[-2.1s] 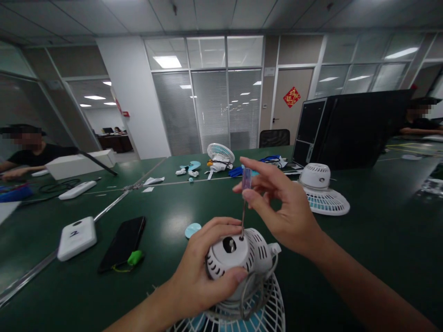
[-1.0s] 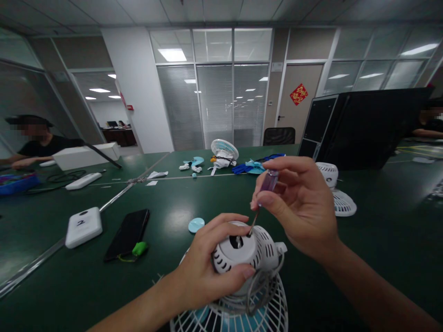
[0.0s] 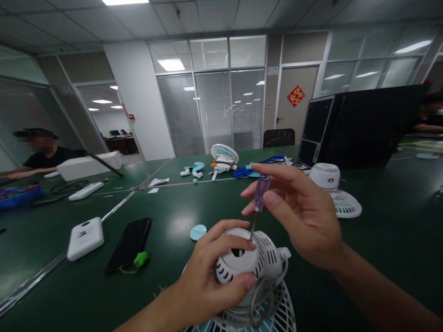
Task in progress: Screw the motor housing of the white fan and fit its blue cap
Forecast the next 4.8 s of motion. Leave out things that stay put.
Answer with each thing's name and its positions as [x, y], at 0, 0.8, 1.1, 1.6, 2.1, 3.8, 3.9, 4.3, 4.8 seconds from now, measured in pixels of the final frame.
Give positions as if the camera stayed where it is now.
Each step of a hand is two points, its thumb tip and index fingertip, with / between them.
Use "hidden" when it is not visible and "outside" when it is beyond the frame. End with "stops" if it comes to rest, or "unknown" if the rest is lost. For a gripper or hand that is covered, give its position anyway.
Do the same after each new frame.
white fan with blue blades and cord: [244, 281] [243, 279] [243, 275] [242, 272] [241, 267] [242, 275] [238, 280] [243, 286] [240, 288]
screwdriver with translucent purple handle: [258, 207] [272, 206] [266, 203] [275, 189] [278, 219] hidden hidden hidden hidden
round light blue cap: [199, 232] [199, 232] [199, 232] [199, 232] [199, 232] hidden [209, 226] [234, 198] [228, 251]
left hand: [257, 281]/[257, 251] [256, 286]/[255, 248] [254, 286]/[252, 245] [256, 288]/[254, 245] [260, 288]/[258, 246] [259, 288]/[257, 249] [258, 289]/[257, 252] [255, 283]/[253, 252] [254, 280]/[225, 224]
right hand: [259, 195]/[251, 171] [256, 193]/[263, 173] [265, 189]/[253, 164] [267, 175]/[270, 158] [270, 214]/[259, 206] unknown

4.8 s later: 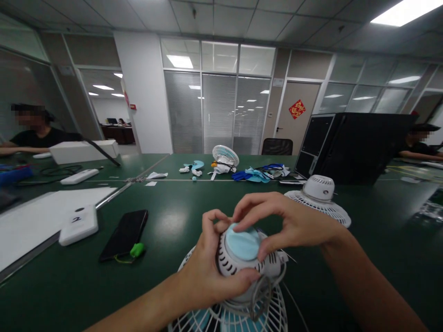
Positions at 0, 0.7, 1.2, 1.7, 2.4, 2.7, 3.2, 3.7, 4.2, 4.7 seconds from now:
white fan with blue blades and cord: [242, 281] [241, 288] [240, 291] [240, 291] [238, 282] [234, 284] [233, 273] [235, 275] [237, 275] [236, 278]
round light blue cap: [243, 243] [243, 246] [240, 248] [242, 248] [226, 247] [204, 257] [222, 254] [224, 248] [226, 250] hidden
left hand: [255, 275]/[230, 221] [256, 272]/[234, 215] [258, 273]/[239, 215] [256, 271]/[238, 215] [261, 280]/[241, 215] [262, 284]/[241, 223] [265, 296]/[242, 216] [264, 297]/[240, 215] [262, 296]/[241, 215] [266, 293]/[240, 218]
right hand: [255, 264]/[232, 234] [240, 260]/[229, 242] [235, 244]/[250, 240] [244, 255]/[229, 241] [232, 251]/[245, 232] [237, 249]/[226, 234] [255, 245]/[237, 227] [239, 246]/[242, 234] [247, 242]/[239, 224] unknown

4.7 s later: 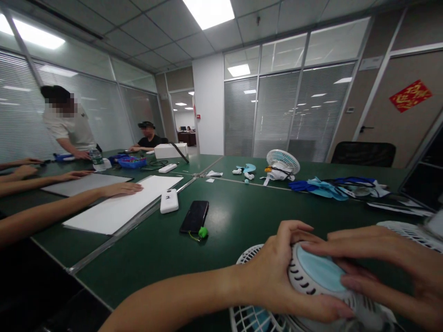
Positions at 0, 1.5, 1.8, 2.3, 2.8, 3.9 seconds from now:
white fan with blue blades and cord: [315, 304] [320, 311] [313, 304] [313, 306] [315, 312] outside
round light blue cap: hidden [369, 264] [326, 268] [323, 273] [333, 281] hidden
left hand: outside/[318, 236] [354, 326]/[312, 227] [353, 324]/[311, 228] [354, 329]/[315, 229] [280, 241]/[297, 214] [316, 311]/[321, 274]

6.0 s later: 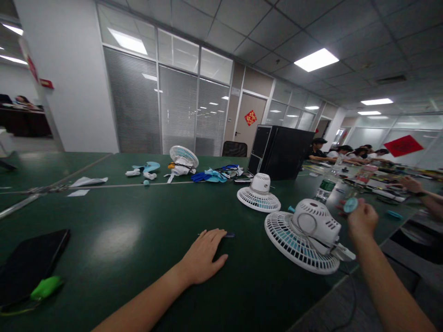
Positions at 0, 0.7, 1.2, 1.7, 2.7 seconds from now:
white fan with blue blades and cord: [307, 234] [307, 234] [307, 234] [308, 237] [286, 198]
round light blue cap: [351, 205] [253, 228] [259, 230] stops
left hand: [227, 257]/[227, 232] [227, 260]/[233, 235] [181, 221]/[180, 216] [153, 221]/[151, 215] [155, 224]/[154, 216]
right hand: [329, 193]/[333, 188] [248, 223]/[249, 215] [291, 207]/[302, 193] [308, 221]/[313, 206] [295, 198]/[284, 196]

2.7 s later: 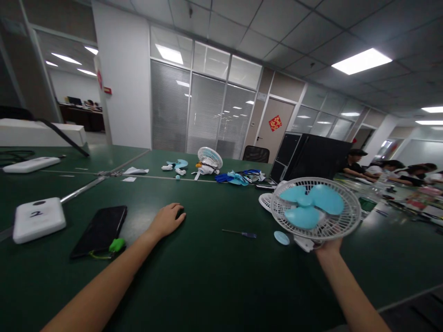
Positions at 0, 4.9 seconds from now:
white fan with blue blades and cord: [315, 210] [299, 212]
right hand: [326, 211]/[312, 208] [306, 205]/[296, 200]

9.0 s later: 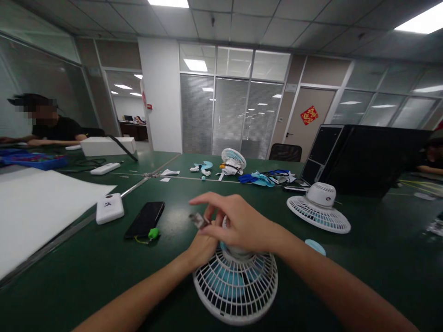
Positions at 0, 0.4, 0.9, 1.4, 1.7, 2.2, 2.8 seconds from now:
small dark screw: hidden hidden hidden hidden [291, 210] [246, 204] [248, 211]
right hand: [202, 239]/[192, 213] [226, 205]/[227, 203] [290, 220]/[290, 221] [297, 233]/[299, 235] [290, 209]/[289, 209] [247, 205]/[245, 207] [248, 209]/[247, 214]

